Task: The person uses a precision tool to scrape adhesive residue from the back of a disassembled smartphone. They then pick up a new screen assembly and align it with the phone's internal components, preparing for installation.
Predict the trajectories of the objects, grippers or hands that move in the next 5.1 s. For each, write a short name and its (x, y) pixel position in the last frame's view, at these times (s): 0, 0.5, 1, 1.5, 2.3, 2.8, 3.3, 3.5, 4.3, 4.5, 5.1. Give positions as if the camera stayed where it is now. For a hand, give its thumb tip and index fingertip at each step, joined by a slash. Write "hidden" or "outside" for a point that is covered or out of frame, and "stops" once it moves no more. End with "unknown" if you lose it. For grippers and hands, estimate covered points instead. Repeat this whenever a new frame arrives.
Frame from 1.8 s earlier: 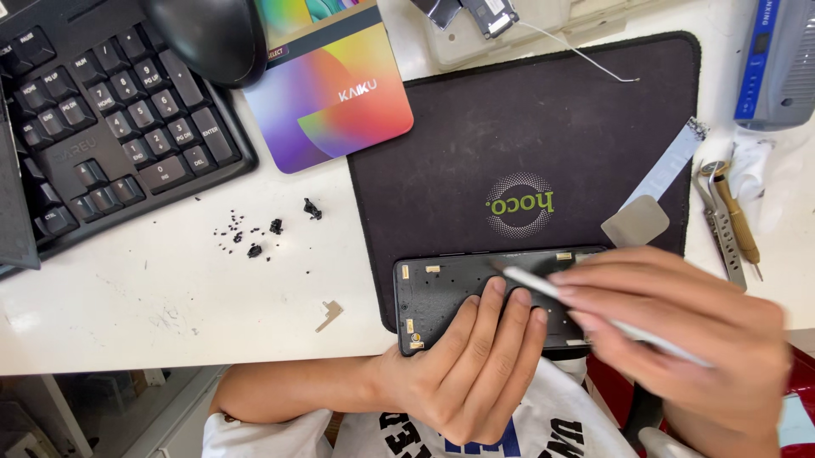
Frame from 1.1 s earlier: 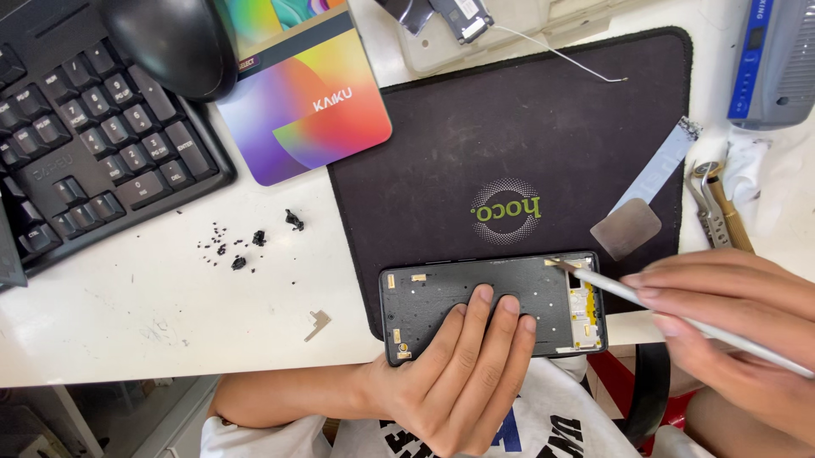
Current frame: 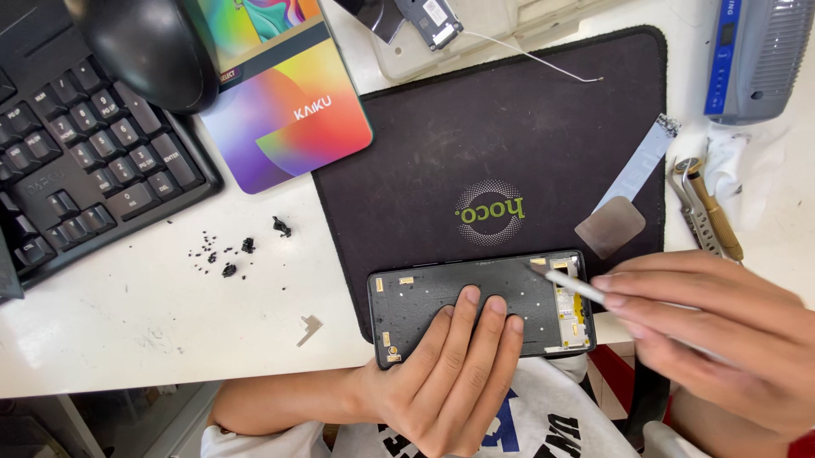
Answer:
black disassembled smartphone frame: (481, 309) (482, 307) (483, 309) (485, 308) (482, 307) (487, 306) (486, 307) (485, 307) (476, 324) stops
silver precision knife: (643, 317) (632, 318) (641, 322) (646, 315) (641, 312) (696, 319) (673, 315) (714, 299) (686, 321) (686, 321) (623, 359)
left hand: (480, 343)/(511, 311) (478, 345)/(511, 310) (479, 346)/(508, 309) (481, 343)/(512, 308) (488, 341)/(512, 308) (482, 348)/(514, 309) (482, 339)/(512, 308) (492, 348)/(512, 312) (481, 356)/(494, 324) (482, 359)/(495, 323) (479, 363)/(496, 331)
right hand: (626, 317)/(617, 288) (606, 308)/(618, 282) (614, 317)/(619, 285) (625, 312)/(622, 280) (626, 310)/(624, 281) (663, 308)/(653, 284) (656, 321)/(647, 294) (702, 299)/(693, 270) (696, 304)/(670, 291) (685, 310)/(668, 292) (624, 363)/(622, 340)

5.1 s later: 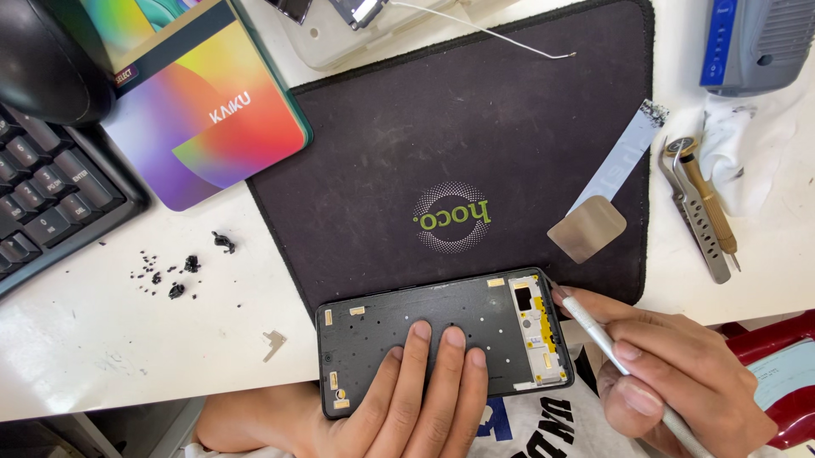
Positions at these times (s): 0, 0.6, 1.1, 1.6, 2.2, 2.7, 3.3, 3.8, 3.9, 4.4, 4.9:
silver precision knife: (624, 363) (627, 363) (628, 366) (663, 366) (688, 312) (688, 297) (682, 310) (675, 319) (677, 312) (689, 305) (665, 332)
right hand: (624, 369)/(625, 340) (613, 353)/(626, 342) (599, 370)/(608, 337) (626, 358)/(624, 324) (674, 290)/(653, 275) (676, 276)/(649, 269) (655, 288)/(639, 270) (633, 296)/(626, 274) (644, 294)/(632, 274) (657, 293)/(644, 279) (621, 308)/(624, 283)

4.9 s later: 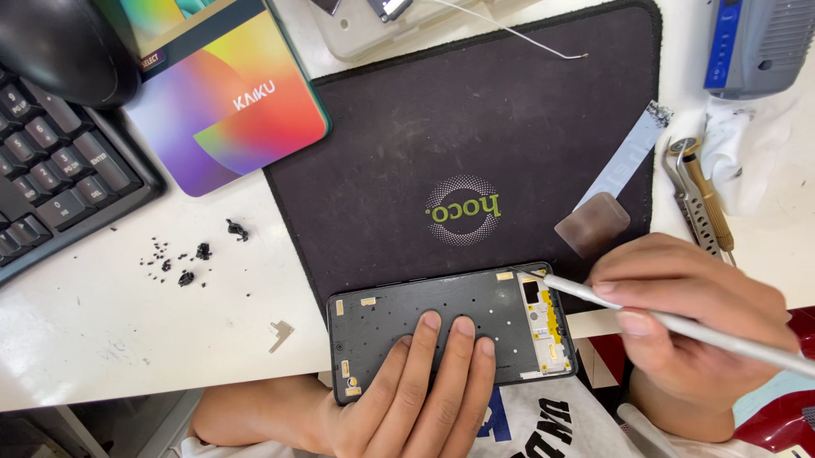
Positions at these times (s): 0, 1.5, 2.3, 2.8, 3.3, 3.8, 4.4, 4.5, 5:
silver precision knife: (665, 319) (675, 304) (686, 283) (674, 297) (664, 299) (664, 304) (672, 308) (667, 313) (647, 326)
left hand: (457, 371)/(475, 334) (451, 375)/(471, 329) (441, 362)/(471, 327) (447, 371)/(474, 330) (448, 365)/(478, 328) (452, 365)/(478, 329) (450, 366)/(471, 331) (450, 369)/(471, 333) (457, 395)/(478, 355)
right hand: (623, 296)/(625, 274) (616, 289)/(616, 269) (639, 265)/(630, 246) (610, 275)/(612, 250) (600, 282)/(602, 257) (601, 284)/(601, 261) (642, 302)/(629, 270) (636, 302)/(626, 274) (630, 337)/(617, 302)

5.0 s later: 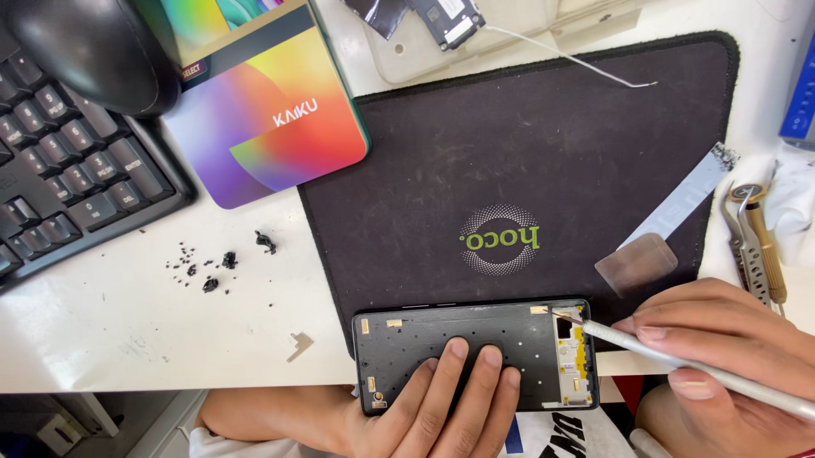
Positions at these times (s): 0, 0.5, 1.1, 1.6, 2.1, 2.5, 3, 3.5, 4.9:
black disassembled smartphone frame: (475, 358) (480, 348) (469, 342) stops
left hand: (481, 411)/(507, 373) (475, 389)/(502, 357) (471, 368)/(500, 352) (470, 372)/(502, 352) (474, 374)/(502, 352) (470, 371)/(495, 349) (465, 378)/(498, 350) stops
right hand: (665, 370)/(654, 332) (666, 334)/(659, 302) (674, 348)/(680, 337) (675, 349)/(675, 329) (671, 345)/(676, 320) (653, 346)/(666, 323) (641, 341)/(654, 316) (652, 328)/(658, 311) (615, 326)/(627, 307)

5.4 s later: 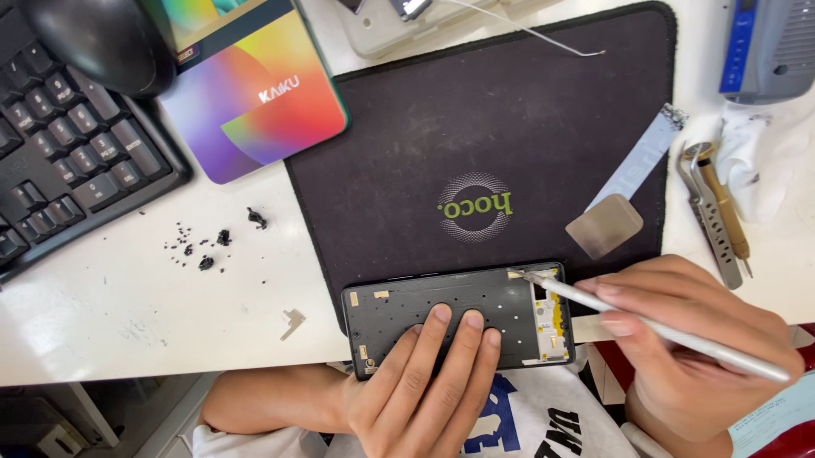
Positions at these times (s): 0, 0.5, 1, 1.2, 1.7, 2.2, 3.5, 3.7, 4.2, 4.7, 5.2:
black disassembled smartphone frame: (458, 321) (461, 320) (481, 336) (492, 419) (442, 336) (494, 399) (489, 382) stops
silver precision knife: (651, 323) (631, 318) (656, 346) (698, 349) (695, 393) (638, 415) (663, 331) (662, 334) (626, 364) (613, 366) (614, 367)
left hand: (455, 356)/(489, 327) (463, 353)/(491, 324) (478, 372)/(500, 355) (477, 392)/(503, 379) (454, 397)/(478, 365) outside/(461, 453) (461, 376)/(483, 350) (459, 371)/(474, 348) stops
right hand: (588, 297)/(603, 277) (570, 297)/(588, 276) (651, 347)/(649, 319) (764, 380)/(715, 333) (646, 396)/(645, 375) (566, 404)/(579, 388) (606, 305)/(618, 290) (604, 305)/(619, 288) (578, 334)/(600, 322) (562, 335)/(590, 320) (563, 334)/(595, 320)

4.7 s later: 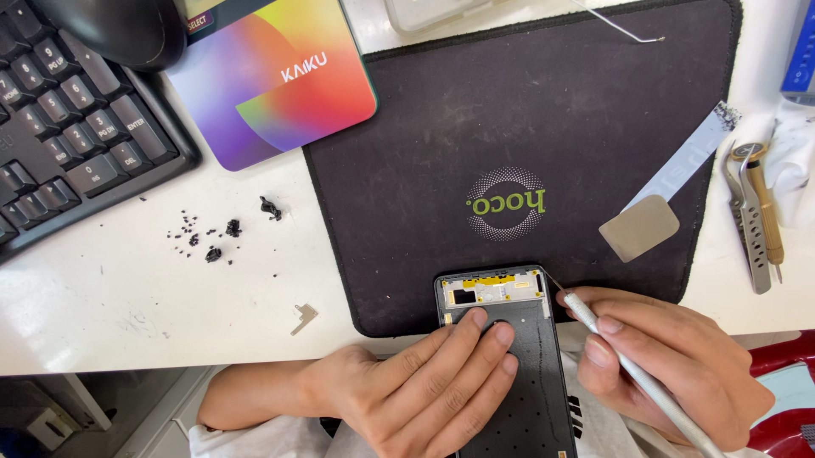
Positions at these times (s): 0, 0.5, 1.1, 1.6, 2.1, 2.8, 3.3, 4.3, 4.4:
silver precision knife: (633, 366) (635, 367) (683, 345) (688, 315) (693, 348) (674, 346) (682, 321) (643, 333) (612, 334)
left hand: (469, 370)/(490, 344) (468, 372)/(490, 347) (471, 373)/(492, 347) (477, 366)/(494, 346) (473, 367)/(493, 346) (471, 374)/(491, 347) (472, 379)/(492, 349) (475, 381)/(495, 347) (478, 384)/(490, 354)
right hand: (580, 332)/(610, 317) (581, 332)/(616, 318) (600, 304)/(616, 292) (621, 278)/(627, 268) (601, 300)/(616, 291) (580, 303)/(593, 282) (591, 285)/(599, 262) (552, 305)/(561, 275) (531, 306)/(537, 280)

